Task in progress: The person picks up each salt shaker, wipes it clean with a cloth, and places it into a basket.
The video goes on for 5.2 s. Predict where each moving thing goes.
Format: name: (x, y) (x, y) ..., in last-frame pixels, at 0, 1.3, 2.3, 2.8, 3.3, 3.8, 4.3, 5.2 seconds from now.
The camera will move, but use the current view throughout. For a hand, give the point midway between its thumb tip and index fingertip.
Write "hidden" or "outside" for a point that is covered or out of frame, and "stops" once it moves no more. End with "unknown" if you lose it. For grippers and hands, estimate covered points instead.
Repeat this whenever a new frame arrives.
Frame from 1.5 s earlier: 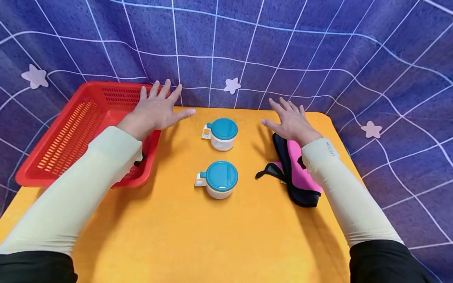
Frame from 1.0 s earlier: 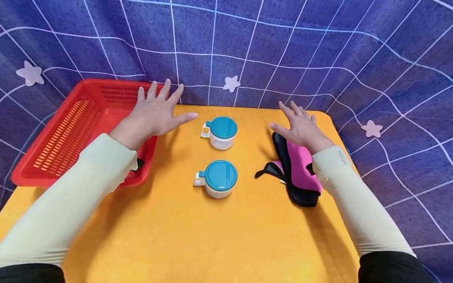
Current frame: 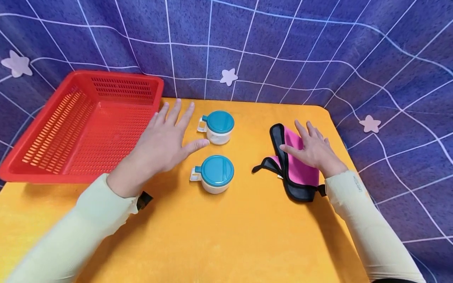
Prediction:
left hand: (195, 121) (196, 157) (196, 159) unknown

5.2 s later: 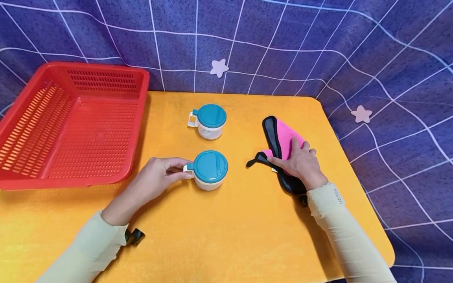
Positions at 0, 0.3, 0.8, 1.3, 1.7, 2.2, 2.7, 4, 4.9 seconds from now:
white salt shaker with teal lid: (210, 170) (210, 170) (211, 169) (211, 168) (211, 166) (211, 165) (211, 165) (210, 158) (206, 149)
pink cloth with black trim: (285, 155) (285, 155) (282, 154) (281, 154) (280, 153) (280, 153) (278, 152) (283, 136) (268, 146)
left hand: (188, 173) (188, 172) (188, 168) (188, 166) (187, 165) (186, 164) (186, 163) (184, 156) (179, 150)
right hand: (277, 148) (277, 150) (275, 150) (274, 153) (275, 150) (275, 151) (275, 151) (286, 133) (271, 147)

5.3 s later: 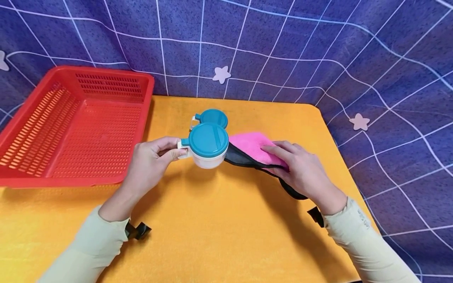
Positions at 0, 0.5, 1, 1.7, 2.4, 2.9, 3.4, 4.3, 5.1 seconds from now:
white salt shaker with teal lid: (208, 145) (208, 140) (209, 142) (211, 145) (213, 147) (215, 149) (219, 150) (217, 149) (217, 146)
pink cloth with black trim: (258, 155) (249, 160) (248, 159) (246, 159) (248, 155) (248, 145) (246, 136) (249, 142) (252, 152)
left hand: (181, 147) (180, 143) (182, 144) (184, 145) (186, 146) (187, 147) (191, 149) (190, 148) (190, 144)
right hand: (260, 159) (254, 164) (248, 163) (238, 157) (239, 147) (239, 136) (237, 128) (240, 136) (243, 147)

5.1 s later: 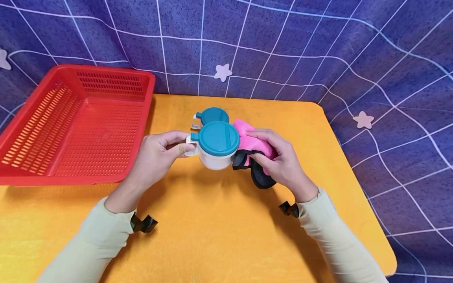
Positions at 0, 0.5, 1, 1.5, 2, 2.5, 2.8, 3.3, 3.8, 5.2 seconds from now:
white salt shaker with teal lid: (217, 145) (216, 140) (215, 137) (214, 136) (216, 133) (221, 126) (221, 123) (222, 119) (220, 117) (222, 114)
pink cloth with black trim: (253, 151) (250, 154) (248, 158) (247, 161) (250, 154) (248, 146) (247, 143) (242, 139) (234, 142) (227, 141)
left hand: (190, 143) (189, 139) (188, 136) (187, 135) (189, 134) (194, 128) (194, 125) (196, 121) (195, 120) (199, 119)
right hand: (244, 145) (243, 149) (242, 154) (241, 158) (247, 150) (244, 140) (242, 138) (237, 139) (227, 146) (216, 146)

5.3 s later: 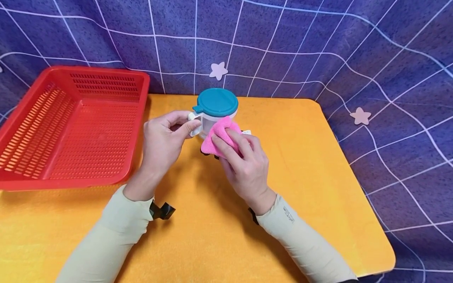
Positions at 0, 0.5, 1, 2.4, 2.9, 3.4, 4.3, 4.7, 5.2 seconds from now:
white salt shaker with teal lid: (216, 112) (217, 113) (215, 113) (213, 114) (216, 123) (218, 129) (219, 130) (220, 132) (222, 139)
pink cloth with black trim: (222, 139) (224, 129) (221, 137) (240, 134) (252, 137) (255, 139) stops
left hand: (194, 118) (195, 120) (194, 120) (188, 119) (187, 123) (188, 128) (188, 123) (188, 123) (191, 129)
right hand: (212, 143) (211, 135) (204, 143) (232, 132) (245, 129) (248, 130) (249, 130) (249, 129) (246, 127)

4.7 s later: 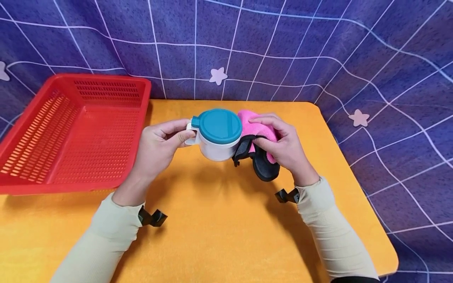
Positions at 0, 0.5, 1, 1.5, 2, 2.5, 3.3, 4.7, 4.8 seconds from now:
white salt shaker with teal lid: (219, 134) (221, 142) (223, 147) (228, 162) (227, 162) (220, 150) (227, 153) (233, 163) (233, 162)
pink cloth with black trim: (256, 142) (256, 141) (251, 138) (243, 136) (247, 139) (255, 144) (251, 137) stops
left hand: (188, 126) (191, 132) (193, 138) (199, 150) (198, 150) (191, 140) (198, 142) (206, 149) (206, 149)
right hand: (248, 131) (244, 129) (239, 127) (232, 132) (236, 135) (246, 135) (238, 130) (232, 138) (233, 136)

